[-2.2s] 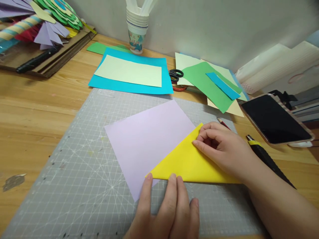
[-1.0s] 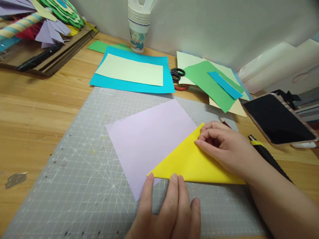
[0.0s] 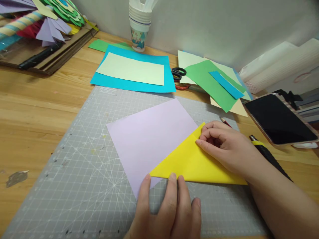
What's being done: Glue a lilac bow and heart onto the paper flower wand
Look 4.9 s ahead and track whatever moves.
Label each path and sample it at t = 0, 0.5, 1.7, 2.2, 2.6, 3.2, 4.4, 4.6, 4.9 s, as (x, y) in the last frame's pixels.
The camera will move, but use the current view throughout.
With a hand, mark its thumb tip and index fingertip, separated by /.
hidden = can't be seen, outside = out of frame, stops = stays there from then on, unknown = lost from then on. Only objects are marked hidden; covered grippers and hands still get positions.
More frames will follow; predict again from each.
yellow paper sheet: (192, 160) (192, 160) (192, 159) (192, 159) (192, 159) (196, 159) (200, 159) (199, 159) (204, 162)
left hand: (186, 213)/(194, 200) (188, 220)/(197, 199) (180, 211)/(185, 185) (179, 210)/(184, 183) (179, 209)/(183, 183) (172, 189)/(179, 181) (156, 164)/(179, 157) (153, 164)/(180, 158) (152, 166)/(180, 159)
right hand: (198, 140)/(203, 147) (198, 139)/(203, 146) (197, 139)/(203, 145) (197, 139)/(203, 145) (197, 139)/(202, 145) (198, 140)/(204, 146) (201, 140)/(205, 145) (200, 140)/(204, 146) (232, 153)/(214, 140)

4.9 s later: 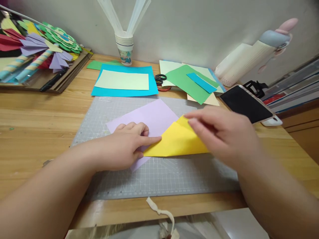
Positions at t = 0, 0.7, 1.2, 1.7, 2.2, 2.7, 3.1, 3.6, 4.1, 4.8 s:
yellow paper sheet: (178, 140) (179, 139) (181, 138) (181, 137) (181, 138) (180, 138) (183, 140) (168, 137) (157, 136) (157, 136)
left hand: (141, 148)/(162, 142) (140, 150)/(162, 142) (140, 150)/(162, 143) (138, 148)/(160, 142) (139, 148)/(161, 141) (150, 147)/(162, 141) (156, 150)/(161, 144) (156, 148)/(161, 145) (149, 131)/(152, 131) (172, 152)/(169, 153)
right hand: (187, 127)/(181, 122) (160, 184)/(159, 160) (157, 177)/(157, 155) (188, 176)/(183, 158) (212, 175)/(204, 160) (214, 144)/(208, 145) (185, 120)/(188, 115) (164, 115)/(164, 118) (155, 118)/(159, 121) (176, 153)/(178, 153)

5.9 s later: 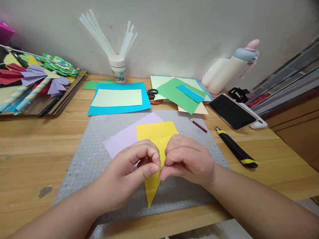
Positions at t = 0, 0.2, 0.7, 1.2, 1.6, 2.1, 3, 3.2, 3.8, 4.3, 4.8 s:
yellow paper sheet: (158, 142) (158, 142) (158, 142) (158, 142) (154, 147) (154, 146) (153, 145) (152, 145) (156, 149) (159, 154) (158, 153)
left hand: (161, 164)/(157, 170) (164, 169)/(160, 173) (158, 165)/(155, 175) (178, 227)/(172, 233) (161, 188)/(166, 194) (172, 198)/(173, 166) (166, 188)/(166, 164) (157, 178)/(163, 162) (161, 176)/(160, 156) (156, 186)/(161, 166) (157, 187)/(160, 164)
right hand: (160, 181)/(169, 169) (162, 179)/(169, 168) (160, 176)/(167, 166) (176, 123)/(173, 119) (174, 145)/(169, 136) (170, 140)/(166, 130) (155, 169)/(140, 151) (155, 158)/(142, 143) (165, 123)/(161, 118) (162, 135)/(165, 134) (162, 133)/(165, 136)

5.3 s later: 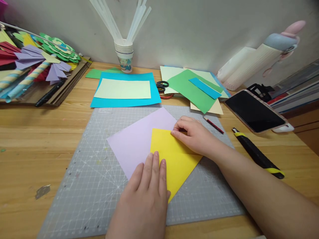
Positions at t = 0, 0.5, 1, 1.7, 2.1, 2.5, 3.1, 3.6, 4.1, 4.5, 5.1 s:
yellow paper sheet: (171, 157) (171, 157) (167, 160) (172, 165) (171, 164) (171, 167) (171, 171) (171, 169) (170, 166) (170, 168) (172, 161)
right hand: (173, 131)/(176, 135) (173, 131)/(176, 135) (174, 159)/(163, 140) (195, 198)/(185, 169) (217, 172)/(204, 153) (191, 204)/(180, 175) outside (209, 151)/(208, 135) (217, 142)/(211, 136) (214, 152)/(217, 150) (199, 151)/(199, 139)

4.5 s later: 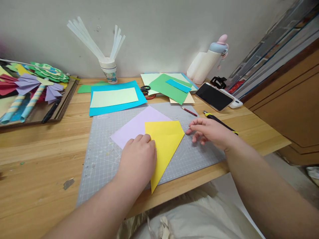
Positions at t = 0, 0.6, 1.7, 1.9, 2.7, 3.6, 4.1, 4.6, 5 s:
yellow paper sheet: (162, 144) (163, 140) (160, 134) stops
left hand: (151, 148)/(151, 155) (153, 146)/(154, 150) (152, 146)/(156, 145) stops
right hand: (189, 127)/(192, 126) (179, 129)/(179, 122) (172, 182)/(157, 169) (171, 186)/(156, 172) (177, 196)/(158, 180) (188, 116)/(187, 121) (186, 107)/(186, 106) (184, 111)/(185, 108) (186, 112)/(187, 108)

